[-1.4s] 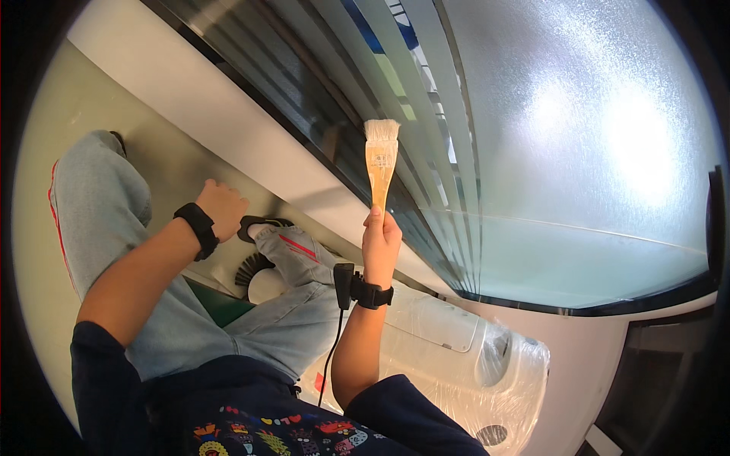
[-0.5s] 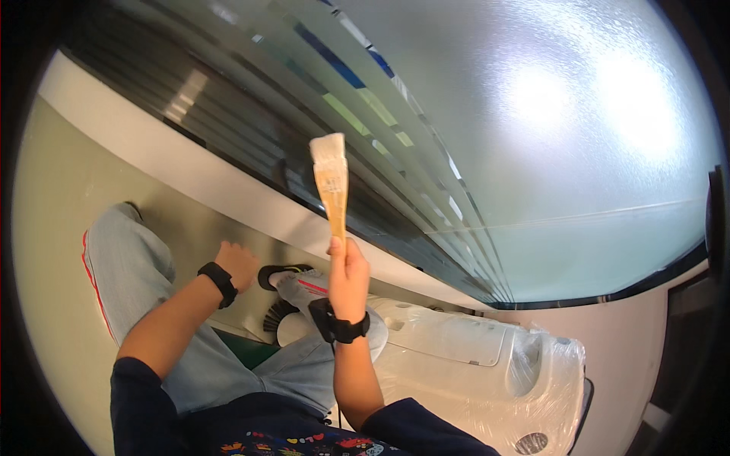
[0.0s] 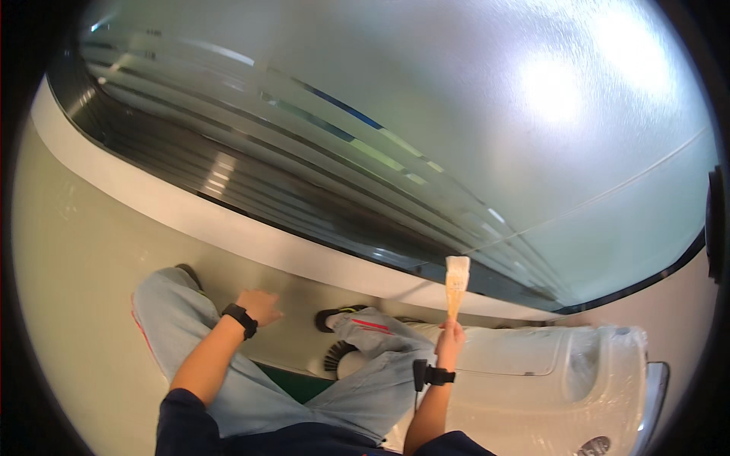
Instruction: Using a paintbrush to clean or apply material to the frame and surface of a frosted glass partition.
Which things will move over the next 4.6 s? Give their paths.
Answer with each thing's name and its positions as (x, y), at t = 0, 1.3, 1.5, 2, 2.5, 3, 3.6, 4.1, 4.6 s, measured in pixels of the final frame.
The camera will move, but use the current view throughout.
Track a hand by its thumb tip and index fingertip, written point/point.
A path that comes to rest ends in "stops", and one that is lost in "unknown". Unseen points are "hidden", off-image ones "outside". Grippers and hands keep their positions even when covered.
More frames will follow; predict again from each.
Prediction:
flat wooden paintbrush with white bristles: (456, 287) (448, 309) (446, 308) (446, 311) (446, 314) (446, 314) (446, 313) (445, 311) hidden
left hand: (280, 315)/(272, 302) (383, 427)/(396, 401) (375, 424)/(387, 401) (353, 413)/(369, 393) unknown
right hand: (452, 318)/(441, 329) (444, 336)/(431, 345) (443, 336)/(430, 345) stops

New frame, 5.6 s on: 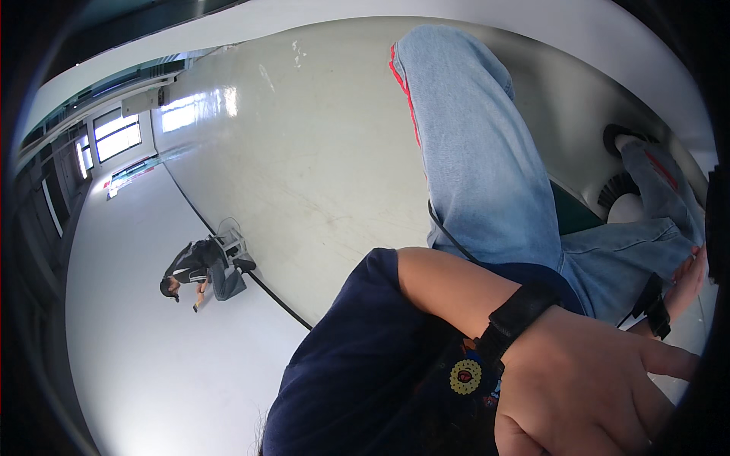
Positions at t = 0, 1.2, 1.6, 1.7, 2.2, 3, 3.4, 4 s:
right hand: (703, 250)/(693, 246) (703, 249)/(693, 246) (698, 248)/(685, 248) (697, 250)/(682, 249) (692, 250)/(676, 250) unknown

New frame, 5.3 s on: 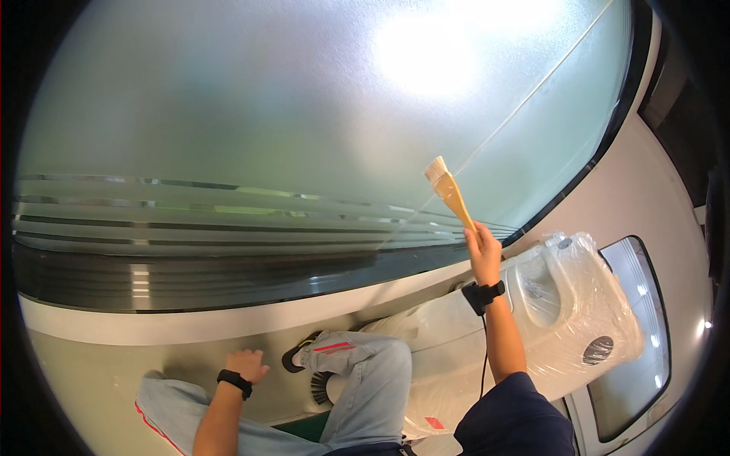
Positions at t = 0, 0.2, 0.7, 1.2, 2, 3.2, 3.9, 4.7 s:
flat wooden paintbrush with white bristles: (451, 194) (447, 195) (452, 203) (403, 212) (416, 213) (440, 212) (436, 211) (439, 205)
left hand: (267, 369)/(258, 354) (268, 368)/(259, 357) (267, 368)/(258, 358) (267, 368)/(258, 359) (240, 328)/(236, 326) (239, 346)/(238, 349) (248, 352)/(242, 351) (249, 352)/(248, 353)
right hand: (470, 229)/(472, 221) (461, 230)/(462, 214) (464, 229)/(464, 207) (431, 238)/(424, 215) (438, 241)/(433, 219) (455, 234)/(453, 216) (455, 231)/(450, 215) (458, 225)/(455, 207)

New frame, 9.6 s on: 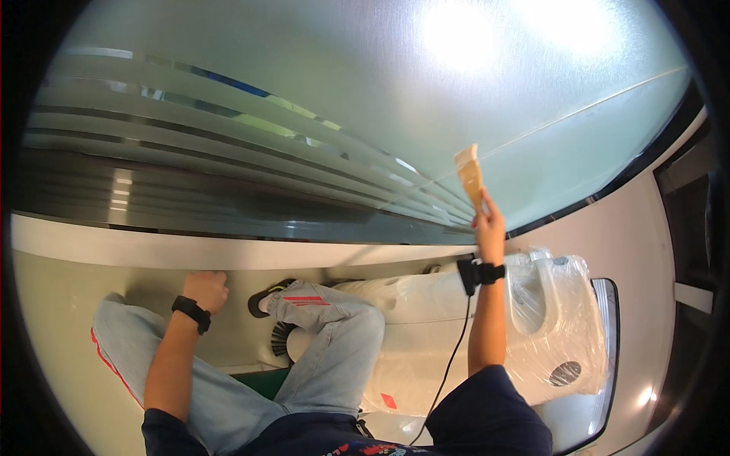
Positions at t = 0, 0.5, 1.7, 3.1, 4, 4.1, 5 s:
flat wooden paintbrush with white bristles: (471, 179) (301, 236) hidden hidden (163, 331) (164, 328) (169, 296)
left hand: (224, 291)/(218, 283) (209, 296)/(208, 286) unknown
right hand: (478, 208)/(482, 188) (340, 279)/(334, 264) (268, 273)/(261, 274) (276, 272)/(269, 273) (228, 346)/(208, 340) (224, 361)/(206, 361) (212, 304)/(211, 306)

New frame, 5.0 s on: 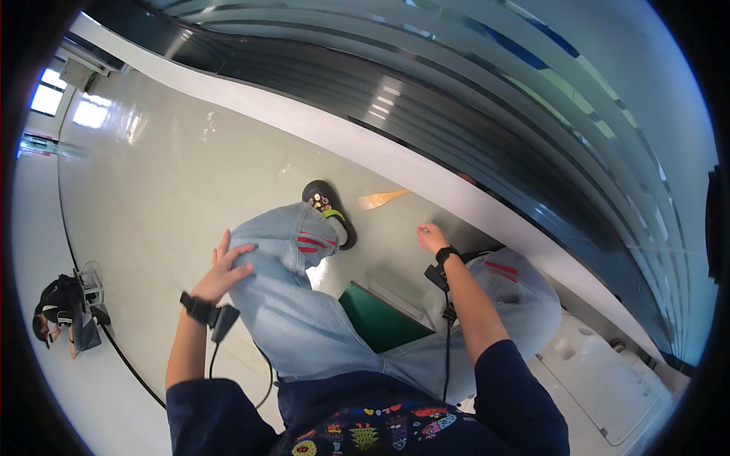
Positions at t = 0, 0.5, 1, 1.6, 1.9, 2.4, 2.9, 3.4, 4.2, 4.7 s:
flat wooden paintbrush with white bristles: (381, 198) (381, 198) (381, 198) (375, 215) (345, 225) (370, 213) outside outside outside hidden
left hand: (250, 269)/(251, 249) (256, 284)/(256, 265) (262, 284)/(253, 267) (265, 288)/(252, 264) (268, 282)/(260, 253) (367, 271)/(353, 216) outside unknown
right hand: (417, 230)/(415, 231) (410, 228)/(414, 224) (416, 222)/(414, 200) (409, 237)/(412, 234) (375, 241)/(380, 237) (397, 260)/(375, 243) (490, 239)/(487, 223) (499, 240)/(495, 231) (485, 236)/(484, 228) (495, 229)/(497, 222)

